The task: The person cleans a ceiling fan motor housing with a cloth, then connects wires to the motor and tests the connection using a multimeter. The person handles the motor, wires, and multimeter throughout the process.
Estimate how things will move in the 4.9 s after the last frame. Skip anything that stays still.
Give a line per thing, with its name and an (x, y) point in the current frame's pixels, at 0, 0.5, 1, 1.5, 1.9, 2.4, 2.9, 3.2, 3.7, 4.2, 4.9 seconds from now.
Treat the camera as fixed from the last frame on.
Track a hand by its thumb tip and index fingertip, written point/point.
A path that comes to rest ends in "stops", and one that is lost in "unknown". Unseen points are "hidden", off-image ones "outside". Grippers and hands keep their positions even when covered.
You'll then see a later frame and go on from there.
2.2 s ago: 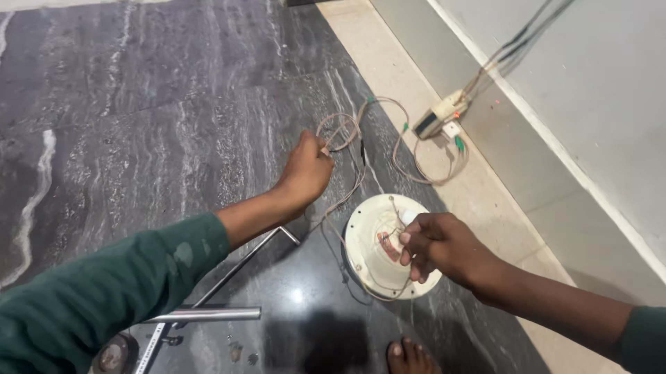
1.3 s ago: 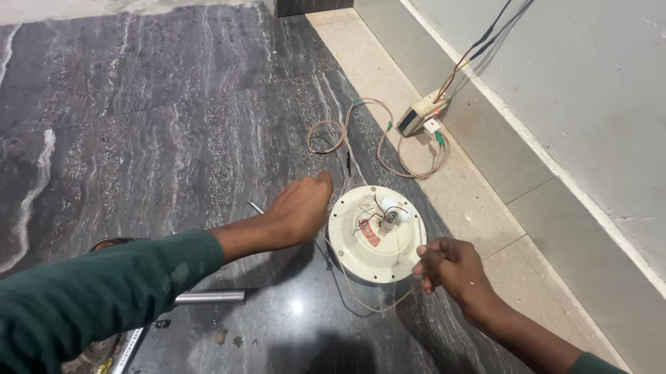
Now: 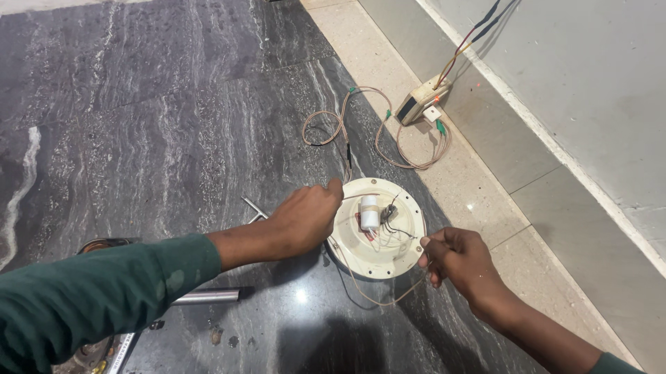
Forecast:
left hand: (322, 209)/(325, 196) (337, 196)/(341, 183) (339, 198)/(343, 184) (340, 196)/(346, 184) (343, 198)/(348, 183) (322, 200)/(325, 183) (323, 198)/(327, 184) (318, 199)/(321, 183) (329, 201)/(338, 183) (339, 200)/(349, 181) (338, 196)/(345, 184)
right hand: (425, 242)/(422, 251) (416, 260)/(416, 273) (410, 262)/(410, 273) (406, 261)/(404, 270) (405, 259)/(405, 271) (419, 253)/(418, 262) (423, 250)/(422, 262) (423, 247)/(422, 258) (425, 243)/(422, 252) (415, 255)/(416, 267) (411, 258)/(413, 272)

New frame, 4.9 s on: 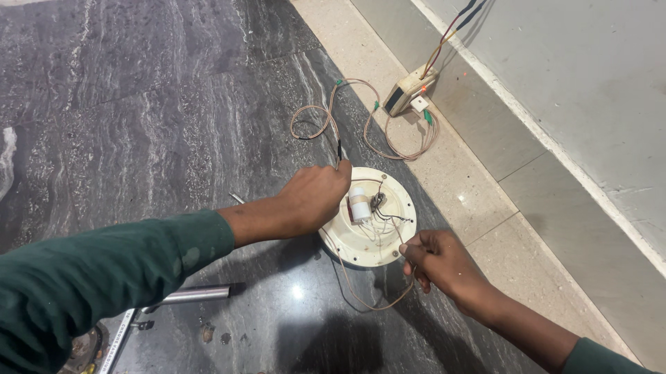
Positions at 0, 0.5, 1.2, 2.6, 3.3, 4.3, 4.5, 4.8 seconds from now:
right hand: (403, 248)/(405, 263) (407, 247)/(408, 260) (404, 245)/(407, 258) (414, 243)/(415, 255) (426, 216)/(426, 225) (417, 205)/(420, 215) (414, 197)/(417, 208) (414, 183)/(415, 193)

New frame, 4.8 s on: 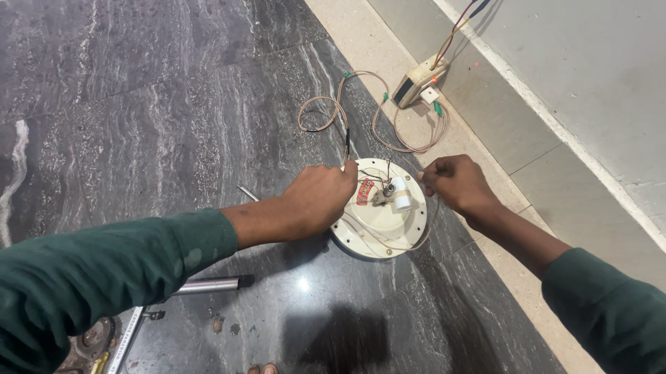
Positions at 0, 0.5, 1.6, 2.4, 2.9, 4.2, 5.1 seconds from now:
thin twin wire with white plug: (348, 138) (348, 131) (349, 132) (349, 136) (348, 132) (347, 130) (341, 72)
left hand: (333, 192)/(340, 173) (334, 172)/(340, 157) (342, 165)/(349, 156) (339, 170)/(344, 160) (346, 164)/(351, 154) (319, 137)/(319, 127) (327, 63)/(320, 57)
right hand: (423, 175)/(424, 186) (425, 191)/(422, 199) (418, 201)/(417, 211) (414, 206)/(415, 218) (412, 206)/(415, 216) (453, 180)/(452, 190) (378, 79)/(370, 90)

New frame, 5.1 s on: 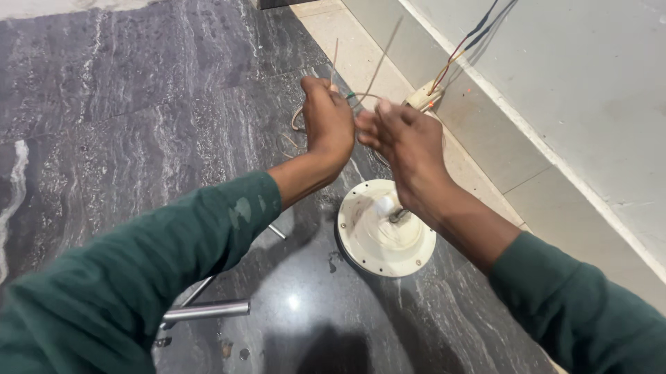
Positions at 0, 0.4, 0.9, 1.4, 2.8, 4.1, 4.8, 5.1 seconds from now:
thin twin wire with white plug: (347, 100) (333, 104) (323, 88) (322, 86) (324, 95) (298, 105) stops
left hand: (332, 90)/(326, 84) (331, 120)/(321, 109) (353, 114)/(344, 107) (369, 98)/(362, 95) (359, 116)/(354, 112) (261, 173)/(265, 165) (322, 195)/(311, 194) (359, 252)/(357, 263)
right hand: (385, 109)/(375, 117) (473, 190)/(477, 188) (421, 150)/(433, 136) (396, 133)/(400, 135) (419, 180)/(435, 184) (381, 228)/(404, 224) (380, 219)/(415, 218) (383, 216)/(412, 213)

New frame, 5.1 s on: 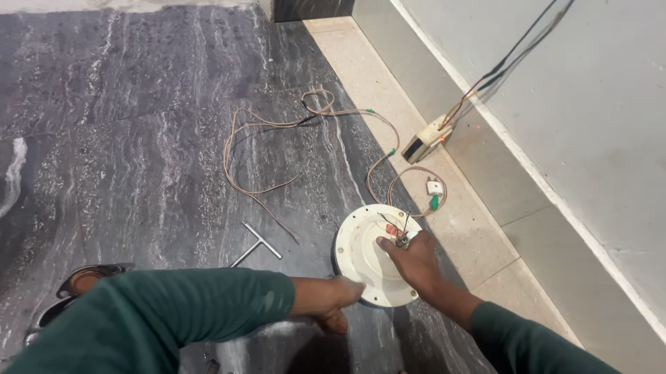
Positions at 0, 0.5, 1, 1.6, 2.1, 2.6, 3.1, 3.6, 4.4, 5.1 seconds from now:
cream ceiling fan motor: (383, 255) (376, 252) (364, 232) (368, 217) (367, 218) (366, 220) (380, 228) (377, 227) (353, 240) (365, 255)
left hand: (354, 271)/(351, 281) (334, 216)/(333, 211) (345, 237)/(326, 244) (338, 228)/(316, 224) (317, 187)/(305, 186) (347, 254)/(350, 269) (306, 151)/(307, 159) (331, 215)/(334, 227) (330, 214)/(364, 218) (318, 208)/(356, 226)
right hand: (381, 239)/(410, 237) (375, 243)/(401, 232) (364, 218)/(390, 204) (378, 216)/(366, 181) (374, 217)/(371, 183) (374, 217)/(375, 182) (388, 227)/(381, 189) (380, 233)/(389, 189) (377, 212)/(384, 223) (382, 239)/(387, 237)

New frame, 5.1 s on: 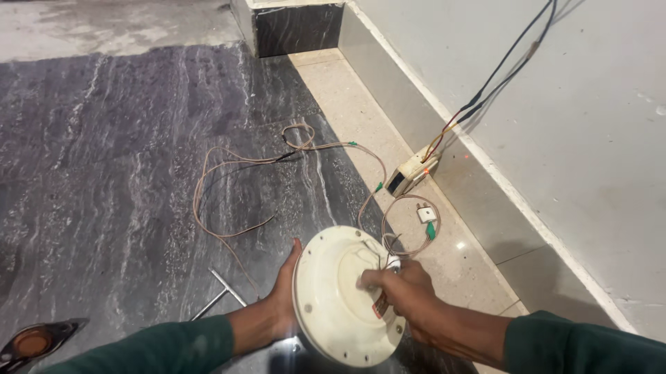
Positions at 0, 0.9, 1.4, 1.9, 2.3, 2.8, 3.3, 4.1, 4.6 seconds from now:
cream ceiling fan motor: (350, 296) (357, 272) (363, 273) (373, 257) (375, 264) (365, 273) (361, 299) (375, 283) (369, 281)
left hand: (300, 245)/(342, 263) (313, 227)/(339, 239) (318, 256)/(318, 257) (331, 231)/(328, 235) (298, 200)/(293, 196) (301, 235)/(295, 253) (328, 252)/(325, 263) (331, 263)/(323, 266) (330, 256)/(325, 259)
right hand: (362, 283)/(371, 278) (359, 260)/(361, 256) (358, 262)/(373, 266) (366, 256)/(382, 238) (368, 263)/(382, 245) (358, 272)/(378, 257) (356, 298)/(375, 285) (373, 279)/(396, 267) (369, 281)/(389, 262)

